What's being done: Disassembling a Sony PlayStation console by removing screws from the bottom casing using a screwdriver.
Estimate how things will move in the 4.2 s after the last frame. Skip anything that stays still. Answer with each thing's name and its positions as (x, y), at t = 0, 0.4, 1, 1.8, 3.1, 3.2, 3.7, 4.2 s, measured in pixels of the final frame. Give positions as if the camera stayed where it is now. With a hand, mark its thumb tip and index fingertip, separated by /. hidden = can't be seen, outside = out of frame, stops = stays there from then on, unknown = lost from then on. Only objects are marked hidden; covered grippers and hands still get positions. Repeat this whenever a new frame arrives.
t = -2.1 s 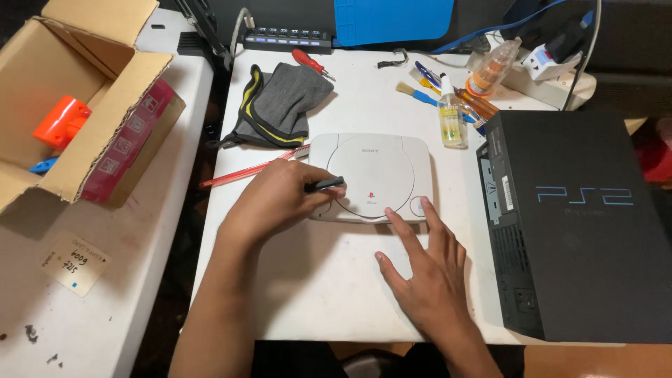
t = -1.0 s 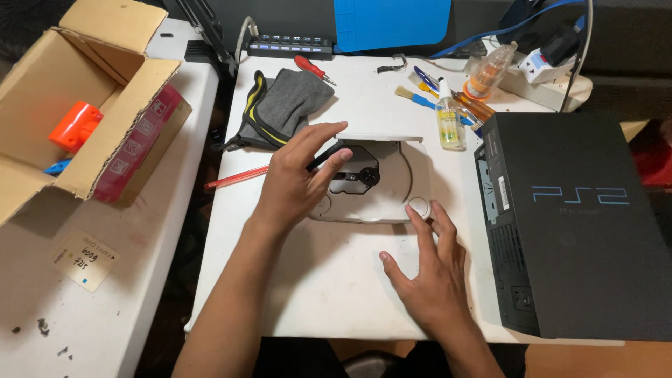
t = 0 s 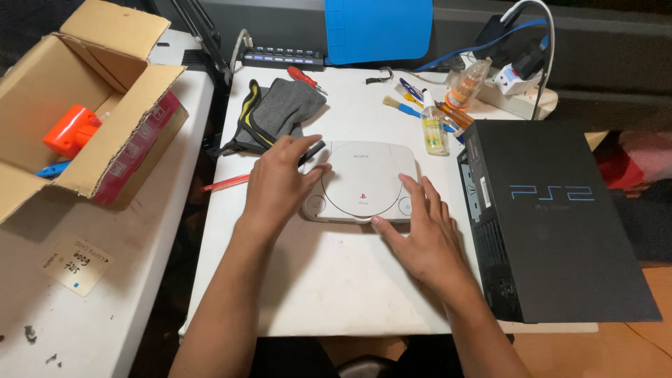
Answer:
white PlayStation console: (360, 182) (369, 179) (378, 174) (386, 187) (408, 168) (406, 170) (393, 186) (391, 199)
black precision screwdriver: (310, 153) (292, 145) (299, 150) (310, 152) (331, 172) (338, 179) (318, 154) (329, 170)
left hand: (324, 168)/(318, 139) (328, 166)/(315, 126) (334, 163)/(323, 120) (327, 150)/(334, 136) (349, 174)/(374, 169) (358, 175)/(384, 173) (338, 144)/(352, 135) (351, 169)/(347, 175)
right hand: (376, 221)/(400, 177) (377, 214)/(428, 159) (398, 205)/(456, 148) (402, 200)/(436, 176) (481, 190)/(477, 162) (499, 190)/(475, 162) (455, 191)/(459, 174) (422, 192)/(448, 172)

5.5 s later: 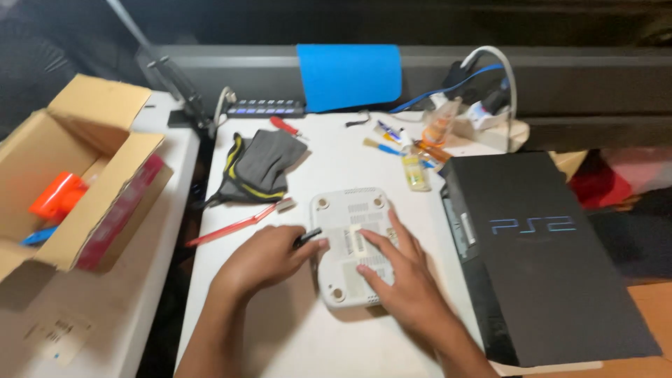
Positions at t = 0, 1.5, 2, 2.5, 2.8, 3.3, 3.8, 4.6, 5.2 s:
black precision screwdriver: (306, 238) (301, 199) (291, 196) (297, 199) (301, 198) (321, 197) (337, 189) (349, 181) (352, 179)
left hand: (325, 243)/(295, 261) (319, 219)/(310, 208) (311, 208)/(300, 200) (315, 213)/(306, 205) (316, 212)/(312, 202) (335, 210)/(330, 194) (333, 215)/(346, 195) (348, 208)/(350, 206) (360, 202)/(354, 193)
right hand: (363, 270)/(362, 233) (386, 259)/(389, 230) (374, 266)/(367, 237) (377, 263)/(398, 227) (361, 279)/(371, 236) (361, 276)/(365, 237) (369, 303)/(361, 264) (339, 180)/(349, 173) (343, 176)/(344, 165)

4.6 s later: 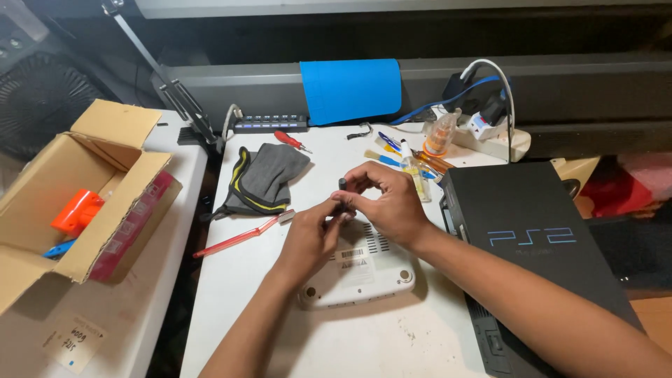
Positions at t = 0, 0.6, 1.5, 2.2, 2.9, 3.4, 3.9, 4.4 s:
left hand: (344, 218)/(346, 216) (355, 213)/(350, 204) (343, 220)/(341, 213) (341, 223)/(345, 210) (341, 228)/(344, 221) (342, 222)/(348, 212) (341, 230)/(345, 211) (337, 230)/(343, 214)
right hand: (333, 192)/(342, 185) (337, 188)/(338, 177) (332, 208)/(333, 192) (343, 200)/(332, 183) (338, 204)/(338, 171) (340, 206)/(335, 193) (347, 199)/(336, 185) (352, 193)/(344, 177)

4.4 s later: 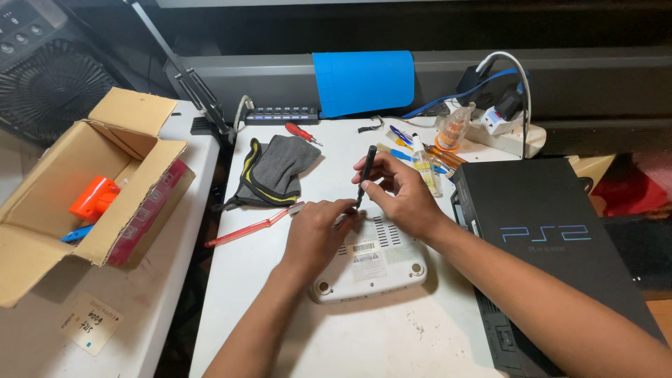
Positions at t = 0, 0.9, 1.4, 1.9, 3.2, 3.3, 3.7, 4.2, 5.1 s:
white PlayStation console: (366, 255) (361, 255) (361, 255) (361, 256) (368, 257) (374, 265) (378, 274) (376, 274) (369, 274)
black precision screwdriver: (365, 175) (374, 163) (317, 192) (304, 185) (312, 188) (316, 188) (326, 190) (339, 196) (346, 192)
left hand: (348, 220)/(355, 204) (317, 205)/(324, 191) (332, 190)/(331, 180) (315, 184)/(284, 152) (318, 187)/(296, 151) (326, 190)/(317, 160) (340, 206)/(332, 177) (348, 214)/(348, 202) (348, 211)/(354, 209)
right hand: (365, 183)/(357, 167) (369, 179)/(369, 149) (350, 210)/(357, 196) (357, 222)/(352, 196) (356, 221)/(341, 208) (360, 230)/(346, 216) (365, 238)/(352, 225) (366, 238)/(355, 224) (338, 197)/(340, 187)

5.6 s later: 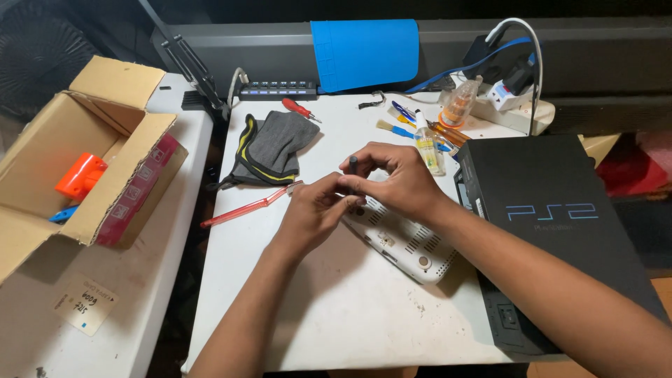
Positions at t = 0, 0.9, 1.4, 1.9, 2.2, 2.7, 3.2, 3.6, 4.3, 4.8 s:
black precision screwdriver: (352, 171) (349, 179) (348, 180) (348, 177) (346, 180) (350, 178) (358, 174) (363, 176) (356, 174) (370, 168)
left hand: (359, 198)/(356, 194) (359, 204)/(356, 196) (352, 206)/(355, 203) (352, 206)/(350, 202) (358, 204)/(358, 202) (356, 200)/(360, 202) (355, 203)/(361, 200) (368, 203)/(354, 189) (360, 211)/(349, 197) (352, 224)/(353, 218)
right hand: (341, 180)/(343, 169) (349, 183)/(341, 176) (338, 187)/(337, 177) (336, 183)/(340, 169) (340, 189)/(339, 176) (342, 188)/(340, 173) (343, 188)/(332, 175) (341, 192)/(340, 156) (349, 181)/(343, 157) (370, 169)/(352, 142)

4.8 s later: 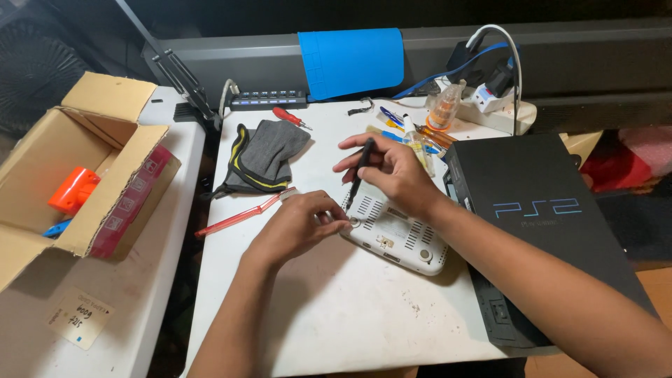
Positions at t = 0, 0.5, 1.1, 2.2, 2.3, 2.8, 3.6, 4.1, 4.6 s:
black precision screwdriver: (359, 172) (356, 169) (346, 180) (346, 188) (347, 182) (347, 180) (350, 172) (376, 158) (376, 170)
small dark screw: hidden hidden hidden hidden hidden hidden (346, 210) (342, 202) (338, 194)
left hand: (344, 227)/(345, 221) (332, 217)/(347, 196) (340, 217)/(347, 205) (348, 213)/(340, 200) (344, 212)/(347, 196) (351, 214)/(342, 200) (343, 221)/(348, 208) (327, 196)/(330, 190) (331, 197)/(338, 185)
right hand: (359, 173)/(340, 147) (352, 169)/(343, 144) (344, 181)/(332, 156) (336, 197)/(325, 177) (339, 191)/(327, 172) (336, 197)/(329, 164) (344, 173)/(336, 154) (373, 175)/(372, 168) (371, 183)/(363, 180)

